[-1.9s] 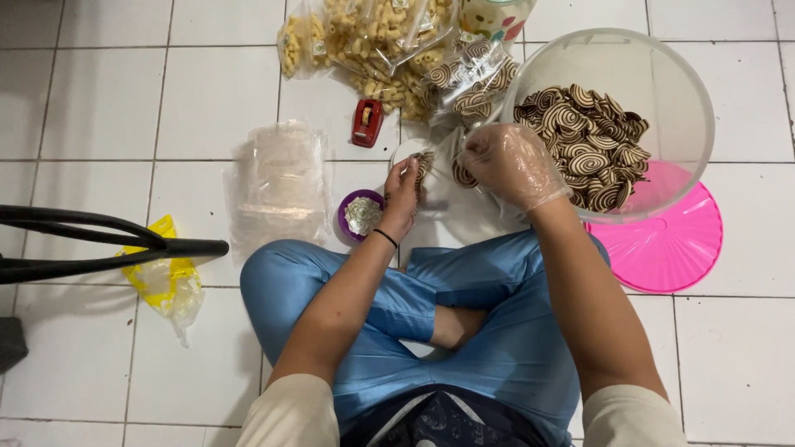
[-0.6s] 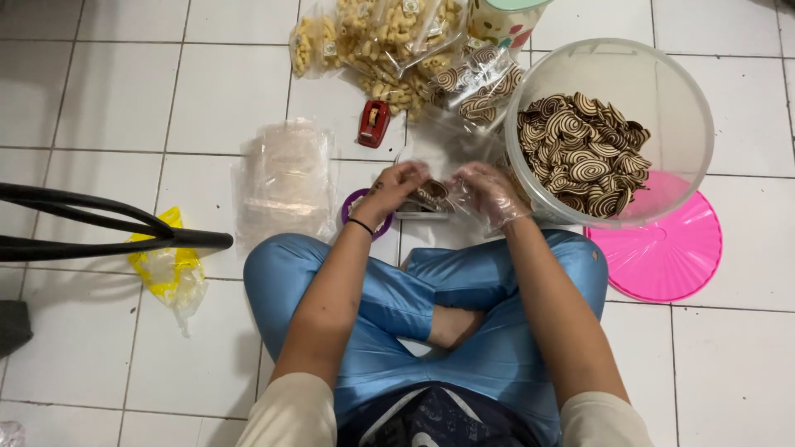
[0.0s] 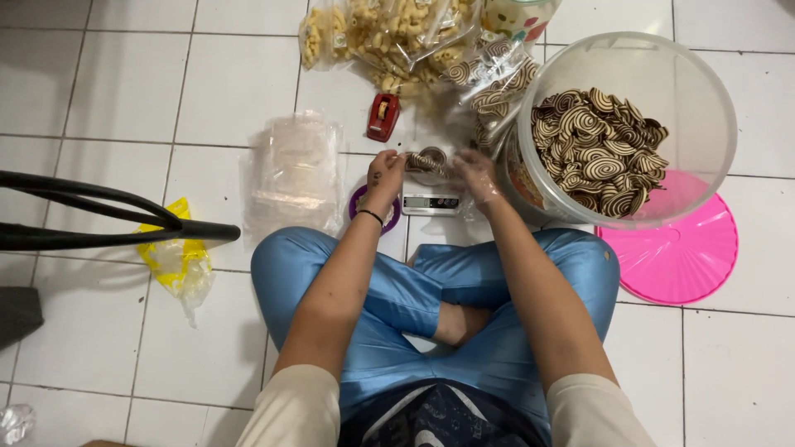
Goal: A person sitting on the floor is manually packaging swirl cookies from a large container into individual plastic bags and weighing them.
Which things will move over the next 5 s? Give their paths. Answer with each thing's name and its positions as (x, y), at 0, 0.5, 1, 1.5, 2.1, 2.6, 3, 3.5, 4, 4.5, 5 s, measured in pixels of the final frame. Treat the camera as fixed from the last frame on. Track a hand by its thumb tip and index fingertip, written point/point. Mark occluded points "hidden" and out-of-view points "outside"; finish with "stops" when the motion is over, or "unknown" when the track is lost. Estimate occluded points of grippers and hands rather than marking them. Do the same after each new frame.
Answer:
clear plastic bag of swirl cookies: (429, 159) (427, 153) (427, 153) (424, 155) (421, 158) (416, 144) (418, 159) (418, 162) (416, 160) (433, 178) (435, 175)
left hand: (401, 155)/(396, 154) (392, 158)/(394, 160) (401, 157)/(404, 161) (409, 165)/(410, 168) (419, 176)/(421, 178) (399, 138)/(414, 149) (400, 145)/(404, 143) (409, 151)/(402, 143) (404, 149)/(400, 140) (423, 189)/(428, 147) (428, 190)/(432, 151)
right hand: (453, 158)/(455, 154) (467, 187)/(474, 171) (464, 195)/(469, 176) (450, 183)/(450, 167) (442, 157)/(446, 155) (431, 161)/(433, 158) (479, 174)/(471, 142) (481, 166)/(474, 171) (469, 176)/(477, 170) (458, 190)/(456, 183) (439, 199)/(442, 193)

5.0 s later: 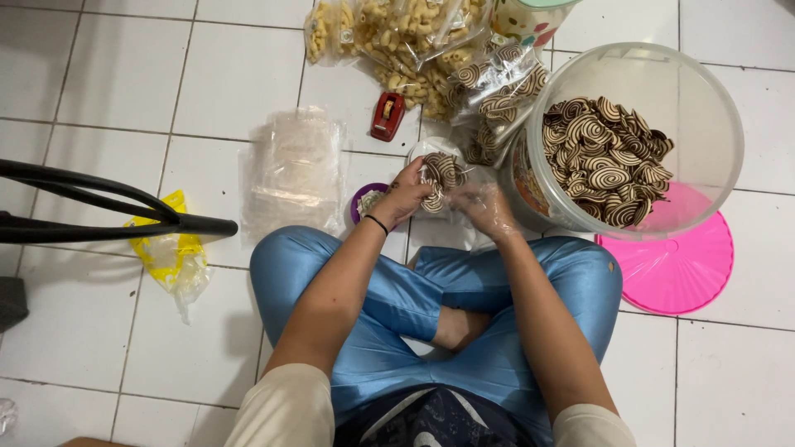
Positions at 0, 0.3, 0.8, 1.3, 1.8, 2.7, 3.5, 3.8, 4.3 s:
clear plastic bag of swirl cookies: (442, 180) (445, 181) (449, 182) (451, 180) (452, 178) (447, 183) (480, 186) (498, 183) (499, 176)
left hand: (433, 195)/(438, 156) (432, 198)/(442, 155) (438, 193)/(449, 163) (443, 186)/(450, 169) (437, 176)/(447, 178) (440, 171)/(445, 157) (468, 164)/(477, 157) (482, 150)/(497, 150) (466, 149)/(481, 151)
right hand: (445, 204)/(448, 199) (446, 201)/(449, 194) (446, 197)/(451, 194) (447, 199)/(453, 196) (457, 198)/(459, 189) (468, 178)/(469, 166) (495, 175)/(499, 169) (612, 130)/(616, 129) (609, 146)/(618, 135)

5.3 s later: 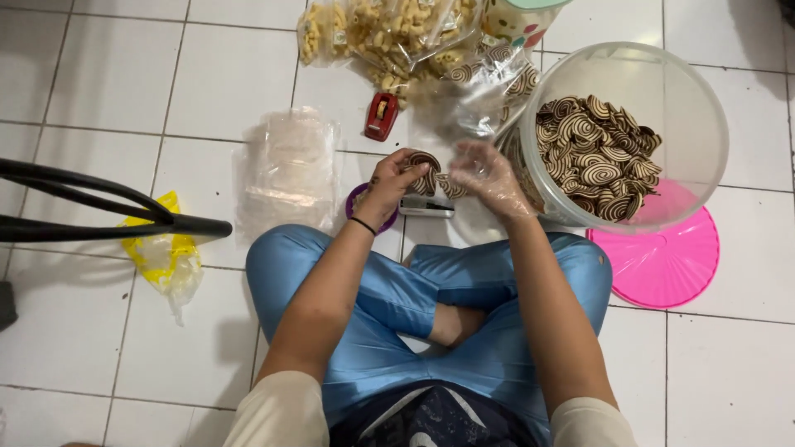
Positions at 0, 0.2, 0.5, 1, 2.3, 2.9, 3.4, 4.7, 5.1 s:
clear plastic bag of swirl cookies: (437, 175) (432, 183) (435, 182) (427, 169) (425, 167) (402, 153) (295, 131) (312, 134) (314, 135)
left hand: (429, 166)/(425, 156) (427, 163)/(427, 160) (416, 162)/(419, 161) (396, 168)/(395, 162) (400, 167)/(400, 163) (374, 130)/(404, 149) (264, 120)/(277, 134) (282, 124)/(298, 132) (284, 123)/(296, 134)
right hand: (447, 174)/(456, 145) (440, 193)/(445, 168) (456, 166)/(458, 161) (461, 164)/(467, 158) (454, 182)/(469, 169) (407, 159)/(407, 148) (381, 206)/(375, 196) (374, 198)/(375, 190) (380, 172)/(375, 170)

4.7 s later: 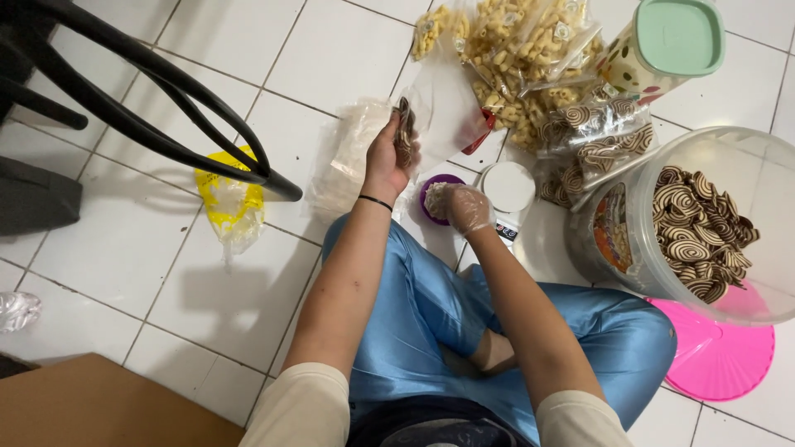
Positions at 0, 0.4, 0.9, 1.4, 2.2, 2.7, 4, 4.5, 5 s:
clear plastic bag of swirl cookies: (417, 128) (420, 129) (450, 141) (476, 174) (506, 224) (508, 231) (502, 224) stops
small paper label: hidden (460, 180) (531, 138) (538, 181) (517, 202) hidden (523, 208) (519, 214) (533, 206)
left hand: (393, 110)/(404, 121) (396, 109)/(402, 124) (430, 123)/(430, 135) (480, 169)/(470, 163) (521, 197)/(499, 211) (509, 206)/(501, 213) (504, 210)/(508, 211) (509, 191)/(498, 212) (509, 205)/(511, 215)
right hand: (445, 205)/(449, 197) (469, 183)/(464, 180) (542, 141)/(546, 142) (536, 185)/(544, 185) (512, 210)/(523, 207) (511, 211)/(519, 208) (526, 212)/(530, 207) (519, 222)/(522, 218) (532, 213)/(536, 210)

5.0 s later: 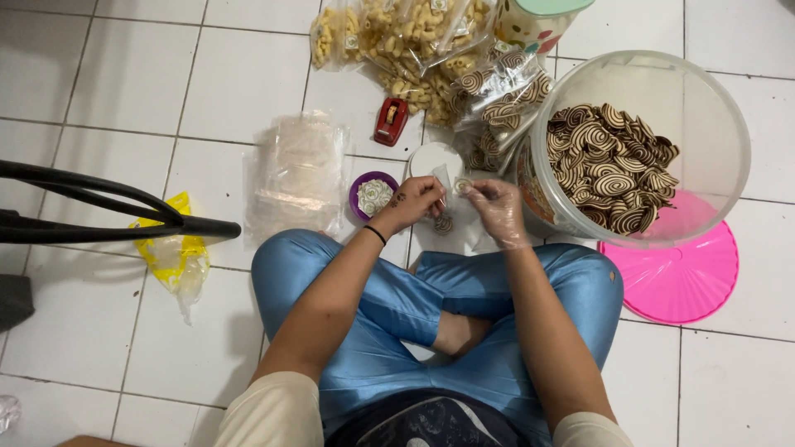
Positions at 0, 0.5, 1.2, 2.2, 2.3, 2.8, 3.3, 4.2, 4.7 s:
clear plastic bag of swirl cookies: (442, 211) (444, 218) (438, 222) (438, 190) (438, 189) (437, 188) (433, 183) (438, 178) (448, 191)
left hand: (442, 191)/(447, 200) (444, 194)/(447, 206) (443, 188)/(445, 201) (428, 156)/(430, 166) (425, 156)/(428, 165) (417, 153)/(422, 160) (424, 156)/(431, 170) (416, 156)/(429, 179) (437, 166)/(444, 194)
right hand: (463, 193)/(466, 189) (462, 200)/(466, 200) (449, 207)/(450, 210) (441, 197)/(447, 193) (438, 204)/(445, 196) (442, 185)/(448, 187) (429, 182)/(433, 188) (484, 153)/(485, 148) (494, 136)/(485, 100)

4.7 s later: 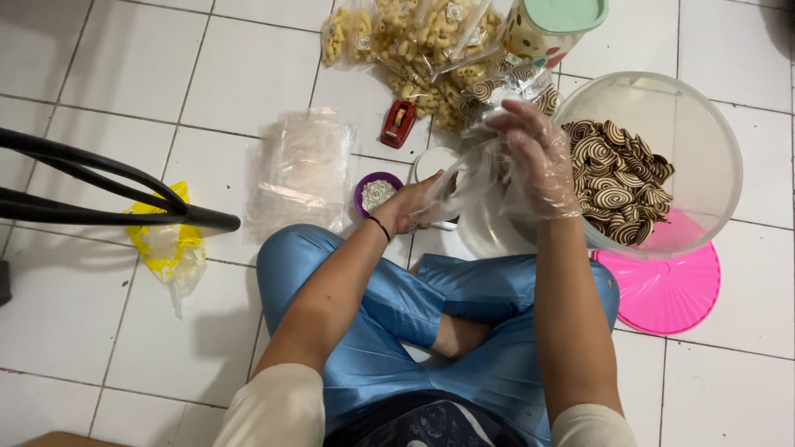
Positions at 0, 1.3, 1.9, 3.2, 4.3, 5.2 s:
clear plastic bag of swirl cookies: (450, 192) (435, 204) (444, 197) (450, 203) stops
left hand: (441, 167)/(446, 195) (415, 154)/(427, 165) (432, 163)/(434, 182) (433, 177)/(440, 173) (432, 180)/(432, 173) (434, 186)/(437, 184)
right hand: (506, 139)/(499, 104) (455, 207)/(458, 199) (468, 196)/(474, 185) (481, 193)/(483, 181) (483, 193)/(488, 181) (475, 194)/(478, 189)

